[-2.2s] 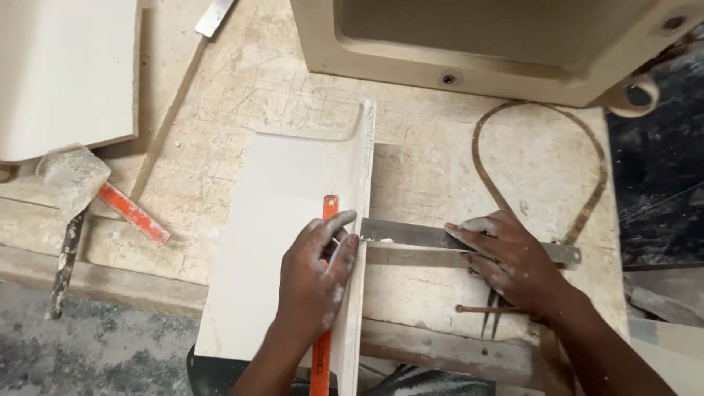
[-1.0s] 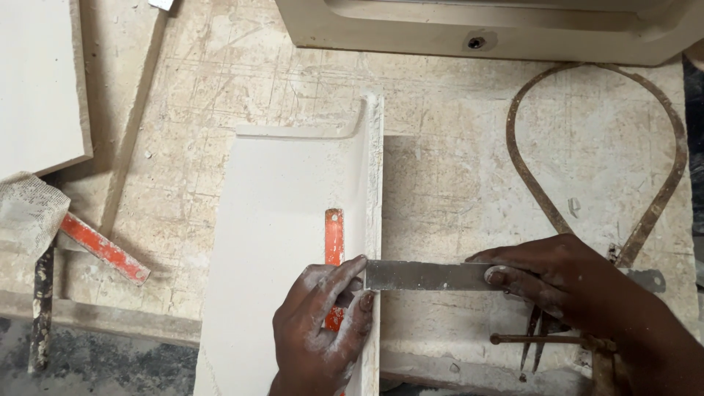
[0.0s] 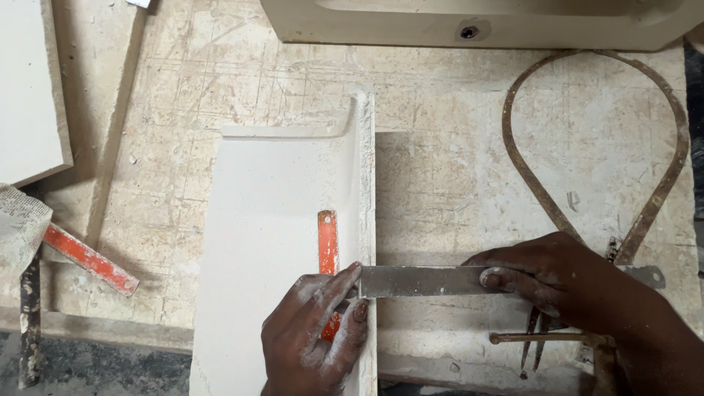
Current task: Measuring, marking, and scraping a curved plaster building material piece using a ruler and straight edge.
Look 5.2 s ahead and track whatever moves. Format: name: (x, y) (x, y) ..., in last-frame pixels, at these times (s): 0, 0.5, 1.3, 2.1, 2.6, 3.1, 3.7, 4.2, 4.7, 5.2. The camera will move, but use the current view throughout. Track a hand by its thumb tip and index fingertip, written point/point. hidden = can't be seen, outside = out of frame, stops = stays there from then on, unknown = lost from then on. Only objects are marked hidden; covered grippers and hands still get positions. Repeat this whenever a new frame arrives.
steel ruler: (513, 279) (513, 284) (552, 313) outside outside outside outside outside outside (170, 108)
curved white plaster piece: (24, 88) (24, 88) (24, 88) (24, 88) outside outside outside outside outside outside
left hand: (361, 305)/(354, 265) (361, 311)/(355, 270) outside outside outside outside outside outside unknown
right hand: (485, 275)/(475, 272) (488, 277)/(481, 278) (553, 339)/(541, 296) outside outside outside outside outside outside (143, 142)/(195, 87)

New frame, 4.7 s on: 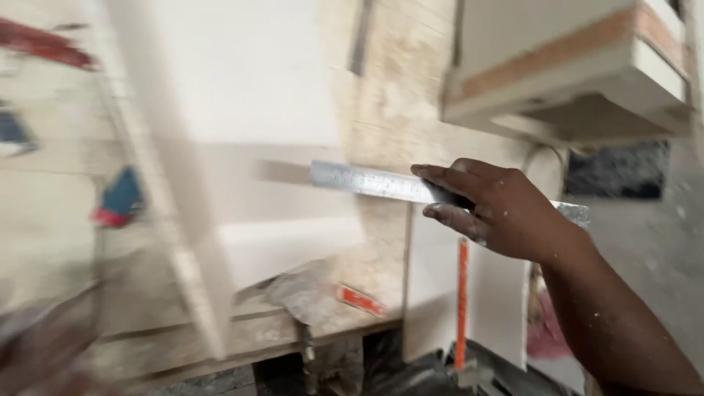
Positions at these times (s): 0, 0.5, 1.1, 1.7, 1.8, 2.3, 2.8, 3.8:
steel ruler: (451, 195) (551, 276) (527, 261) (560, 303) (564, 331) (516, 358) (520, 351) (571, 329)
curved white plaster piece: (468, 280) (468, 280) (452, 290) (453, 305) (448, 327) (451, 344) (473, 360) (512, 366)
orange hacksaw blade: (462, 303) (462, 303) (462, 303) (454, 329) (450, 354) (451, 358) (452, 355) outside
right hand: (433, 216)/(417, 167) (529, 281)/(528, 252) (519, 268)/(516, 244) (551, 319)/(565, 289) (552, 332)/(560, 307) (511, 353)/(530, 328) (503, 381)/(507, 364) (585, 352)/(593, 333)

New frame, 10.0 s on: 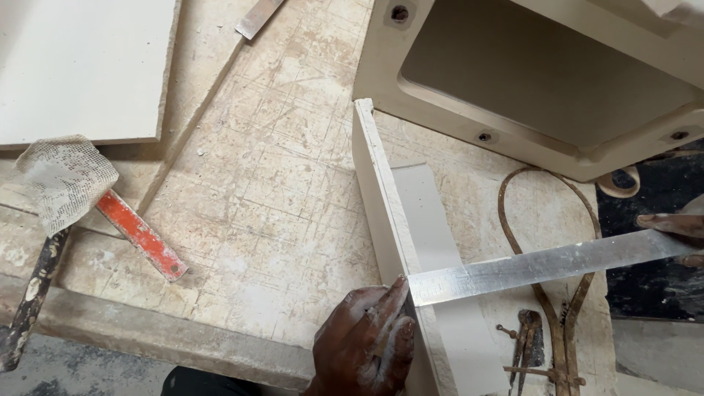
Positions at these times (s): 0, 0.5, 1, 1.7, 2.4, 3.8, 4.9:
steel ruler: hidden hidden hidden (464, 189) (247, 214) outside outside
curved white plaster piece: (422, 280) (420, 282) (388, 313) (351, 305) (338, 299) stops
orange hacksaw blade: hidden hidden (393, 349) (378, 368) stops
left hand: (409, 320)/(399, 283) (405, 323)/(395, 284) (278, 352)/(284, 312) (252, 374)/(233, 349) (230, 95)/(208, 65) outside outside

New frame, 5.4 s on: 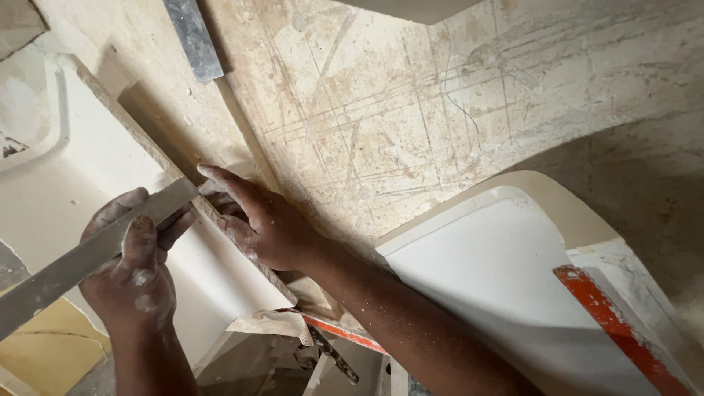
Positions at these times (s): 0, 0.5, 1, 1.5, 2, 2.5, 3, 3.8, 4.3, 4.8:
steel ruler: (68, 271) (106, 281) (264, 236) (314, 199) (317, 247) (355, 296) stops
curved white plaster piece: (539, 303) (539, 303) (539, 303) (520, 294) (623, 246) (692, 207) (651, 209) (613, 204) (632, 191) (629, 192)
curved white plaster piece: (99, 192) (99, 192) (99, 192) (99, 192) (99, 192) (99, 192) (99, 192) (196, 360) (198, 394) outside
orange hacksaw blade: (621, 339) (621, 339) (621, 339) (608, 337) (642, 312) (676, 333) outside stops
left hand: (137, 216)/(134, 199) (147, 236)/(151, 218) (346, 315)/(348, 297) (354, 260)/(351, 249) (416, 320)/(412, 305) (511, 390)/(486, 357) (284, 272)/(248, 276) (271, 286)/(243, 289) (245, 335)/(213, 331) (243, 344)/(214, 341)
right hand: (221, 223)/(202, 163) (234, 229)/(224, 170) outside outside (682, 302)/outside outside (697, 359)/outside (669, 351)/outside (683, 338)/outside (692, 331)/outside

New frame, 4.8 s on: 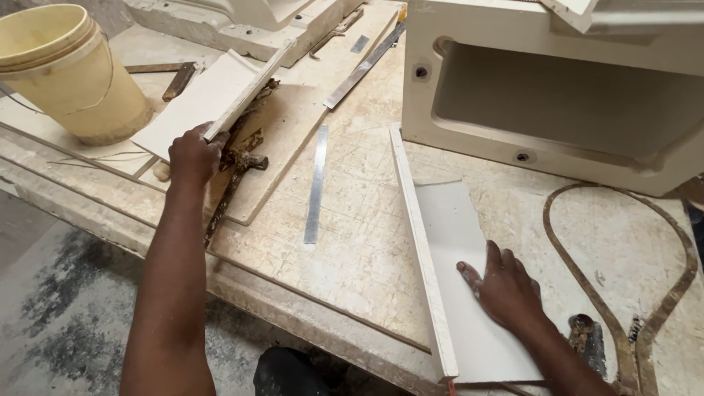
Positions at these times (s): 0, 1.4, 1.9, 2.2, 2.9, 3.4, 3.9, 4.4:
curved white plaster piece: (451, 275) (449, 269) (449, 267) (455, 268) (450, 267) (441, 259) (448, 257) (444, 279)
orange hacksaw blade: hidden hidden (155, 243) (161, 224) (168, 219) stops
left hand: (226, 138)/(208, 124) (227, 150)/(214, 129) (228, 158)/(216, 134) (234, 162)/(221, 138) (247, 175)/(231, 147) (269, 179)/(249, 151) (472, 345)/(405, 251) (424, 332)/(374, 269)
right hand: (461, 265)/(494, 244) (462, 263)/(494, 243) (461, 261)/(494, 240) (461, 261)/(495, 240) (459, 259)/(493, 237) (457, 254)/(489, 233) (457, 250)/(490, 228) (460, 372)/(477, 322)

